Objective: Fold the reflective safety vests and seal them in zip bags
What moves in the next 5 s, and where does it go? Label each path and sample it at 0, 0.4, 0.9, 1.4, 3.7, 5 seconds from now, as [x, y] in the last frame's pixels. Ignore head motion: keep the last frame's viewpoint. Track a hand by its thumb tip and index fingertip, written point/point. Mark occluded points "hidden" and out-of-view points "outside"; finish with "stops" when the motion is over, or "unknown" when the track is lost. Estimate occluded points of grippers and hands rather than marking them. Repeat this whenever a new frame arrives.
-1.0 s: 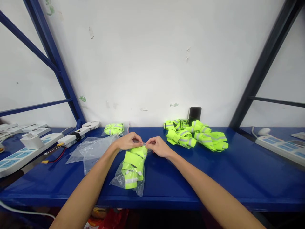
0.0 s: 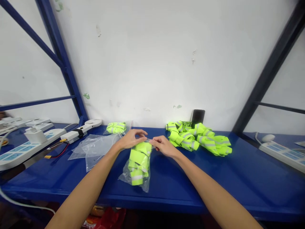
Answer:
neon vest in clear zip bag: [139, 163] [144, 128] [142, 125] stops
neon reflective strap vest: [183, 141] [183, 141] [183, 141] [169, 142] [150, 139] [148, 160]
left hand: [147, 137]/[148, 136] [119, 124]/[123, 122] [137, 135]/[139, 135] [149, 143]/[152, 136] [137, 119]/[142, 120] [146, 132]/[152, 134]
right hand: [150, 141]/[156, 148] [158, 123]/[157, 128] [151, 133]/[150, 127] [173, 148]/[166, 132] [155, 131]/[154, 126] [159, 133]/[154, 129]

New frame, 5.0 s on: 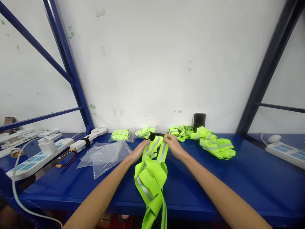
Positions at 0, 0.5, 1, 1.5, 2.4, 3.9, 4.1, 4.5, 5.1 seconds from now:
neon reflective strap vest: [152, 167] [152, 168] [153, 167] [152, 168] [157, 167] [152, 155] [149, 153] [148, 156] [150, 144]
left hand: [149, 139]/[155, 140] [154, 146]/[153, 138] [151, 151]/[149, 139] [148, 142]/[147, 137] [152, 143]/[150, 134] [154, 159]/[159, 150] [149, 154]/[151, 147] [149, 150]/[150, 142] [150, 140]/[145, 130]
right hand: [161, 139]/[156, 135] [160, 142]/[155, 133] [158, 143]/[156, 136] [157, 143]/[155, 136] [162, 137]/[156, 134] [163, 145]/[156, 139] [165, 149]/[152, 145] [157, 162]/[151, 151] [153, 141]/[152, 135]

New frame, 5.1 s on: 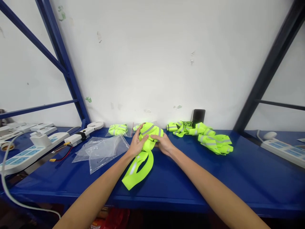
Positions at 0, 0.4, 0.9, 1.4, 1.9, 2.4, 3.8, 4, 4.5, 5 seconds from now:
neon reflective strap vest: [149, 139] [149, 137] [149, 143] [148, 140] [152, 141] [152, 140] [160, 147] [153, 134] [151, 135] [154, 136]
left hand: [149, 135]/[144, 124] [151, 141]/[152, 135] [150, 137]/[152, 141] [149, 142]/[147, 135] [152, 141]/[151, 133] [152, 140]/[146, 127] [156, 150]/[153, 135] [150, 137]/[149, 133] stops
right hand: [152, 136]/[151, 129] [154, 135]/[153, 124] [159, 141]/[151, 131] [154, 137]/[153, 126] [154, 141]/[155, 130] [154, 139]/[154, 136] [156, 141]/[154, 142] [153, 136]/[151, 136] [156, 131]/[154, 131] [158, 132]/[155, 135]

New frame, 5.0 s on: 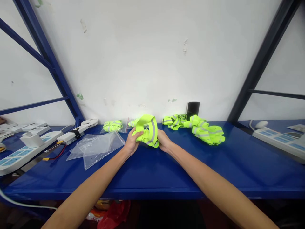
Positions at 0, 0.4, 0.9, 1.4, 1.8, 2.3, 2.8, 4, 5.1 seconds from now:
clear zip bag: [101, 148] [101, 148] [101, 148] [101, 148] [101, 148] [101, 148] [101, 148] [101, 148] [119, 143]
left hand: [143, 131]/[143, 126] [146, 133]/[143, 127] [150, 138]/[145, 120] [148, 137]/[146, 124] [146, 135]/[142, 124] [144, 139]/[141, 128] [144, 135]/[140, 126] [138, 128]/[133, 122] [148, 143]/[142, 121]
right hand: [151, 126]/[148, 130] [148, 126]/[146, 130] [151, 129]/[148, 124] unknown

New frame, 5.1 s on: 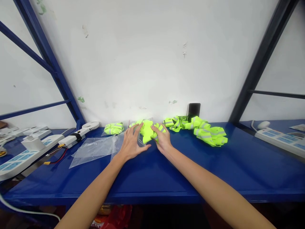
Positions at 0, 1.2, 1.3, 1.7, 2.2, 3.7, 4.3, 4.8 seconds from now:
neon reflective strap vest: [151, 131] [147, 138] [146, 138] [146, 140] [144, 143] [133, 150] [137, 151] [136, 152]
clear zip bag: [122, 146] [120, 150] [121, 150] [120, 150] [122, 147] [138, 149] stops
left hand: [150, 145]/[144, 123] [151, 148]/[148, 127] [151, 148]/[148, 128] [150, 150]/[147, 128] [151, 154]/[151, 130] [149, 134]/[150, 125] [149, 134]/[145, 141] [149, 134]/[146, 140]
right hand: [152, 126]/[158, 124] [143, 139]/[144, 130] [145, 139]/[145, 129] [144, 139]/[148, 134] [143, 143]/[144, 137] [147, 133]/[144, 140] [148, 138]/[149, 136] [148, 137]/[153, 133]

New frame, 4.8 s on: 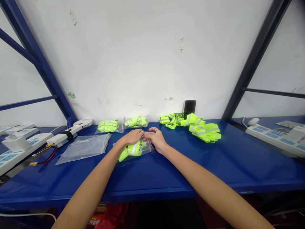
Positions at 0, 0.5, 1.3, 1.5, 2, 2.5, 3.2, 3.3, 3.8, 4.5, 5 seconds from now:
neon reflective strap vest: [131, 149] [128, 146] [124, 148] [125, 149] [126, 147] [127, 148] [127, 149] [127, 149] [127, 149] [128, 151] [128, 152]
left hand: [144, 131]/[141, 138] [139, 127]/[137, 127] [138, 126]/[136, 131] [138, 128]/[136, 131] [138, 125]/[135, 128] [138, 125]/[136, 129] [141, 129]/[138, 134] [141, 130]/[139, 134] [141, 132]/[142, 135] [143, 133]/[144, 137] [143, 134]/[143, 137]
right hand: [144, 135]/[149, 131] [141, 135]/[142, 132] [142, 134]/[143, 133] [140, 136]/[142, 137] [141, 135]/[143, 138] [141, 135]/[142, 132] [142, 135]/[141, 136] stops

